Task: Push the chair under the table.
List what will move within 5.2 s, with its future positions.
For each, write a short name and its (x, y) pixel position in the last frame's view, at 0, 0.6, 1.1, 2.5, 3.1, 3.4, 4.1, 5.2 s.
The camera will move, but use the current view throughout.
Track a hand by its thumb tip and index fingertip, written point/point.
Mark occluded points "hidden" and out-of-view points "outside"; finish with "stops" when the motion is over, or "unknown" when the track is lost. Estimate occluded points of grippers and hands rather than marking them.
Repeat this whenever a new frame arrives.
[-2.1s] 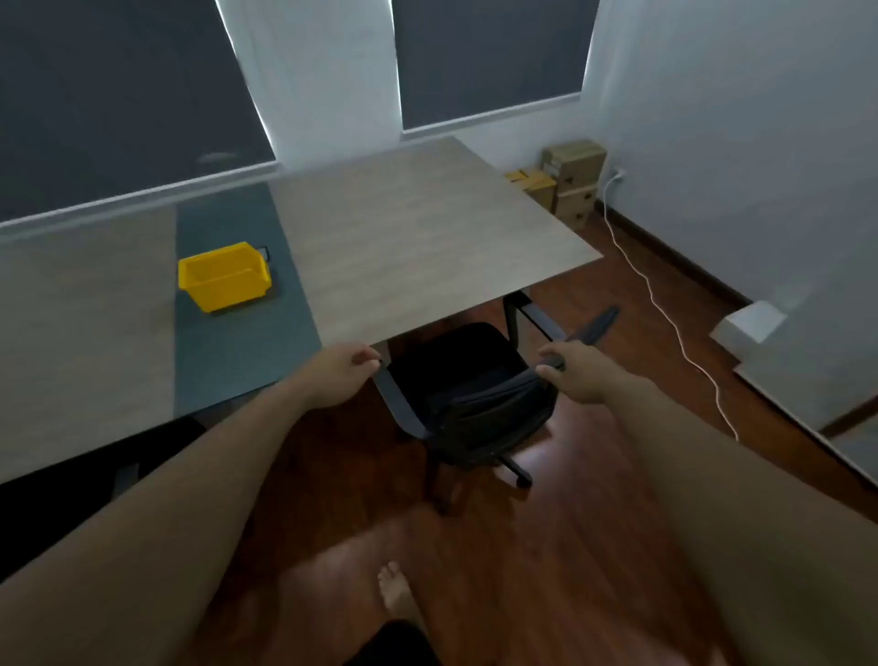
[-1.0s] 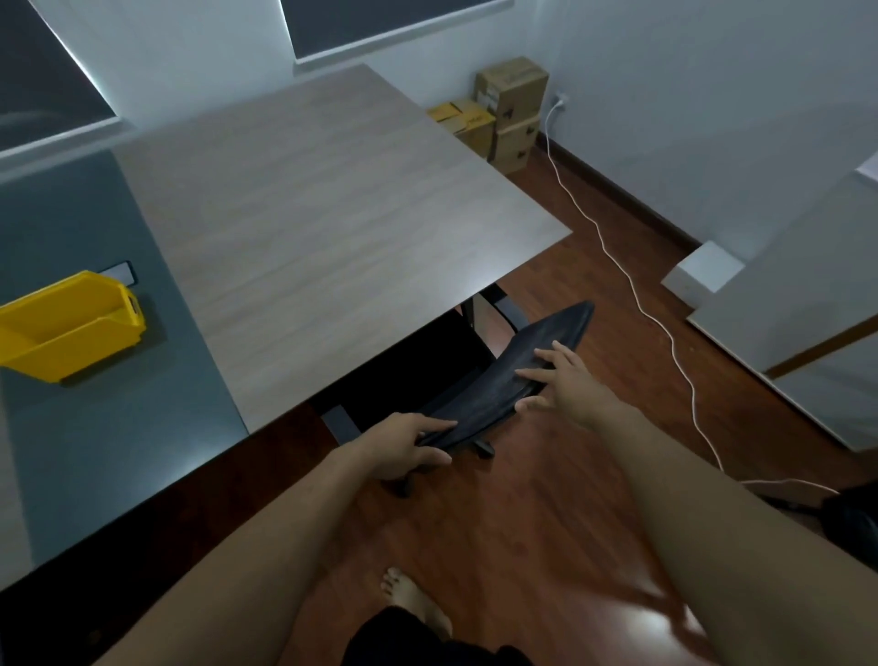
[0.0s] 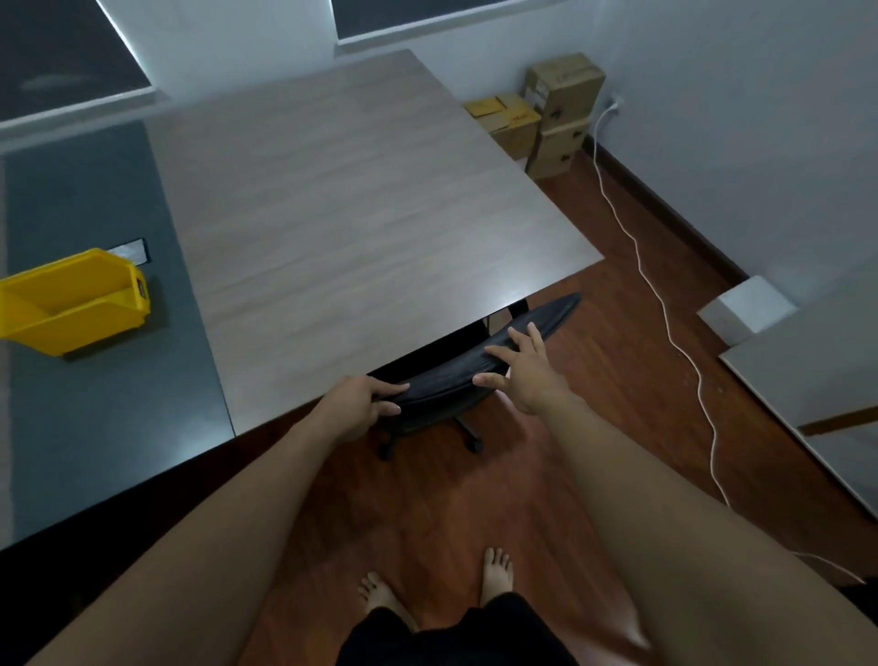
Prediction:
black office chair: (453, 384) (444, 405) (467, 363) stops
left hand: (397, 404)/(406, 384) (322, 439)/(306, 436) (34, 655)/(29, 627) outside outside outside outside outside
right hand: (475, 377)/(490, 347) (449, 376)/(461, 356) (259, 445)/(288, 404) outside outside outside outside outside

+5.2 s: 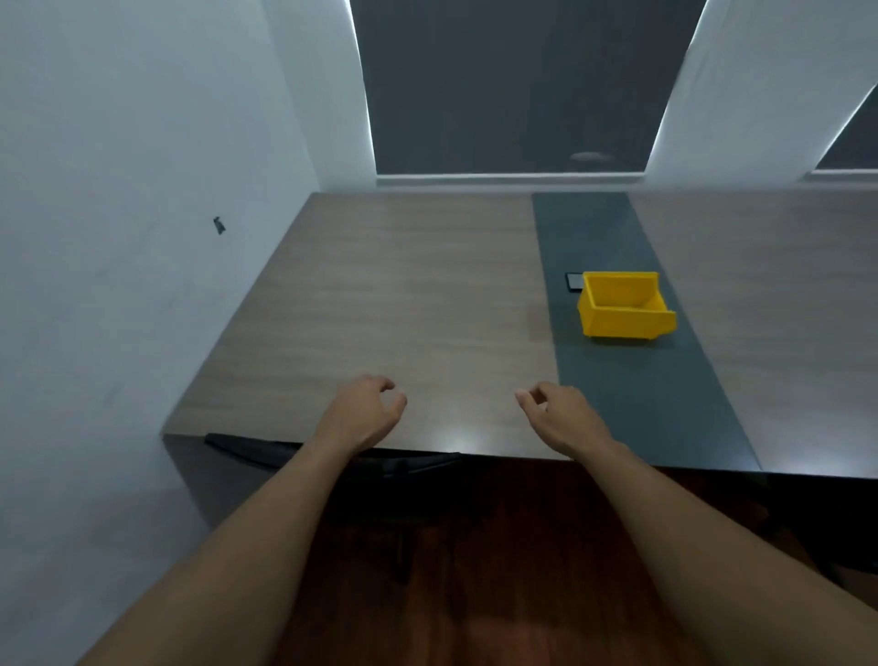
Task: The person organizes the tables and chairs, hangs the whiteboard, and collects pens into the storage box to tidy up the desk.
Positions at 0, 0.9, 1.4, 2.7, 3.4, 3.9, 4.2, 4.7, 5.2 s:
left hand: (403, 393)/(391, 391) (597, 418)/(576, 402) (573, 419)/(562, 392) (567, 395)/(559, 368) (566, 395)/(556, 368) (565, 368)/(555, 384) (560, 363)/(552, 375) (514, 476)/(516, 474) outside
right hand: (518, 390)/(528, 407) (693, 424)/(694, 418) (649, 420)/(658, 395) (639, 395)/(651, 370) (635, 394)/(646, 369) (640, 353)/(650, 354) (635, 344)/(635, 347) (602, 399)/(598, 403) (478, 510)/(475, 505)

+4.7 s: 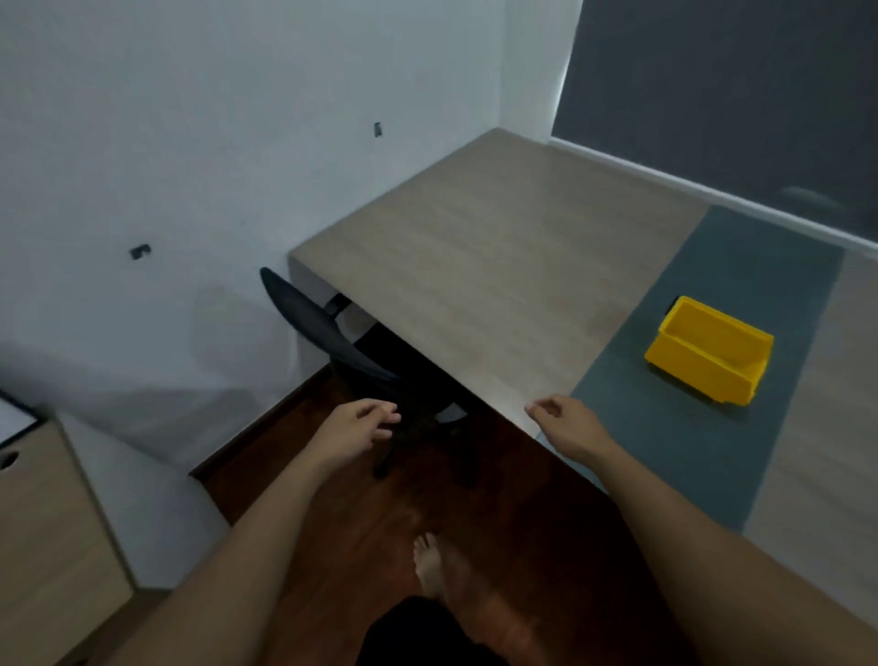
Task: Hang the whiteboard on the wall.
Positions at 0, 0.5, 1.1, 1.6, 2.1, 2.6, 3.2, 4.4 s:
black-framed whiteboard with cork panel and sticky notes: (14, 419) (14, 419) (14, 419) (14, 419) (14, 419) outside outside (148, 220)
left hand: (388, 404)/(400, 408) (167, 495)/(190, 491) outside outside outside outside outside outside
right hand: (526, 407)/(531, 413) (346, 407)/(360, 410) (61, 443)/(91, 452) outside outside outside (35, 341)/(48, 350) (282, 194)/(279, 202)

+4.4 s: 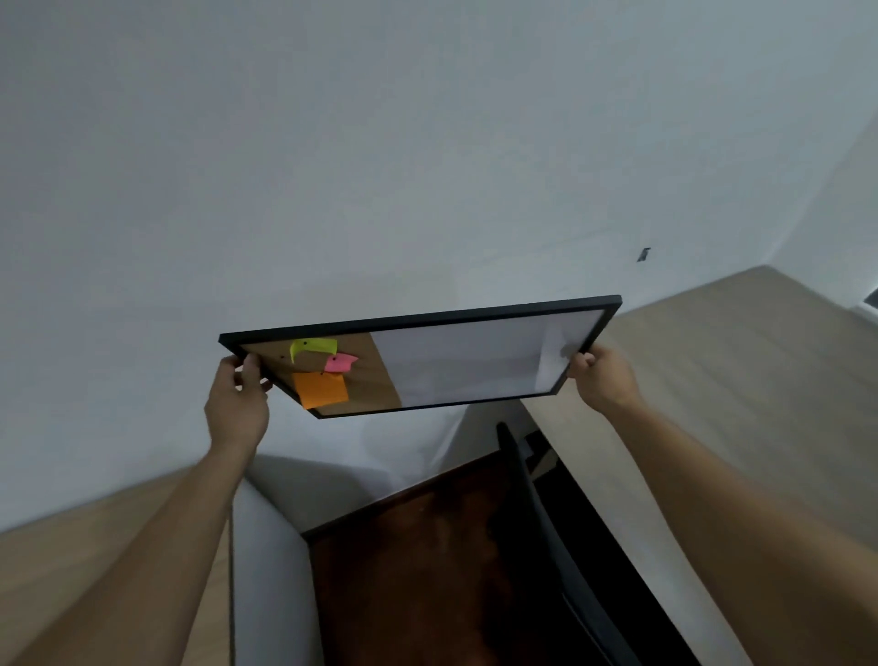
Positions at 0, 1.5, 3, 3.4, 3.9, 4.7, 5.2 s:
black-framed whiteboard with cork panel and sticky notes: (428, 361) (439, 332) (549, 288) (573, 279) (580, 280) (571, 288) (571, 288)
left hand: (251, 355)/(257, 360) (335, 330)/(341, 337) (469, 322)/(465, 306) (494, 316)/(491, 301) (498, 312)/(497, 302) (531, 365)/(544, 363) (647, 476)/(666, 479)
right hand: (582, 362)/(570, 366) (500, 305)/(525, 294) (542, 259)/(553, 269) (562, 254)/(573, 264) (559, 264)/(567, 277) (632, 379)/(631, 392) (796, 583)/(783, 591)

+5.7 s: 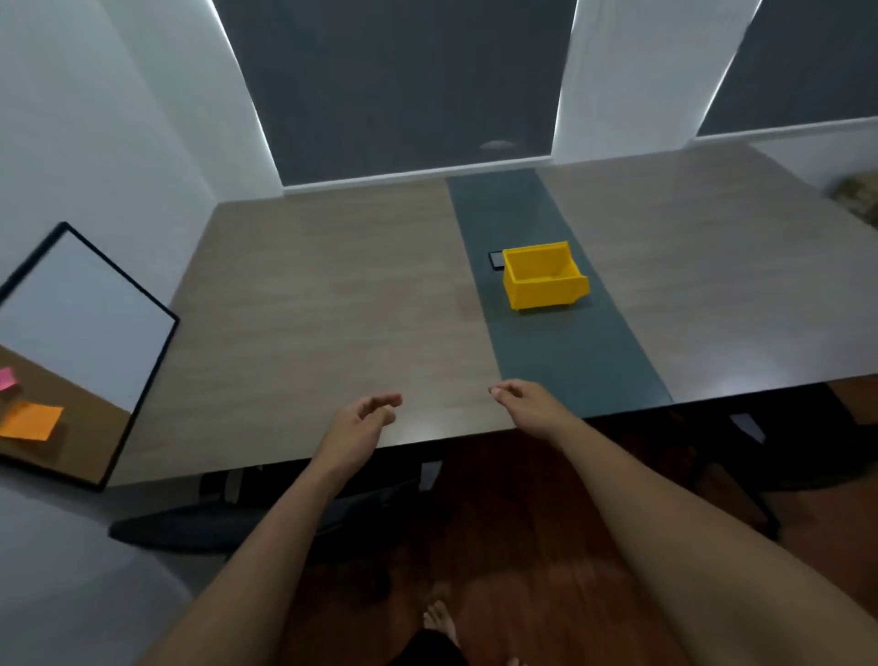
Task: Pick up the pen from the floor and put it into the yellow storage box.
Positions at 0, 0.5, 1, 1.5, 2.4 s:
left hand: (391, 413)/(404, 402) (522, 384)/(535, 385) (759, 486)/(772, 502) outside unknown
right hand: (493, 393)/(491, 397) (586, 406)/(581, 411) (804, 587)/(785, 586) outside outside

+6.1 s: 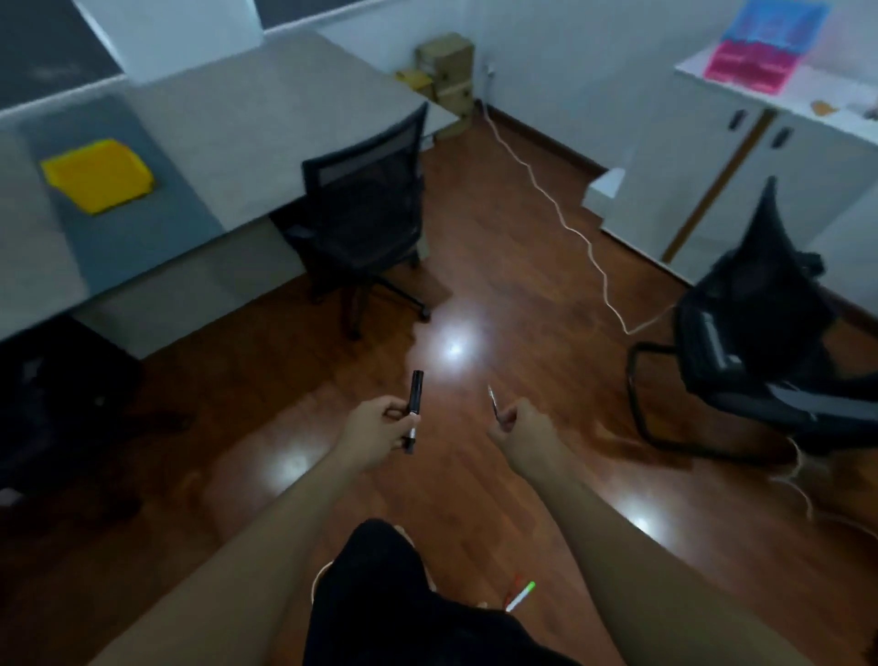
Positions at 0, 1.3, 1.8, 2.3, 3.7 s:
black marker pen: (413, 409) (120, 267) (86, 195) (46, 169) (78, 159)
thin pen: (495, 406) (208, 241) (178, 175) (134, 149) (104, 159)
left hand: (417, 419)/(412, 410) (127, 275)/(127, 275) (99, 208)/(99, 206) (58, 180)/(54, 178) (72, 164)/(76, 164)
right hand: (489, 422)/(501, 418) (208, 253)/(213, 247) (182, 182)/(186, 178) (137, 156)/(141, 152) (101, 150)/(104, 155)

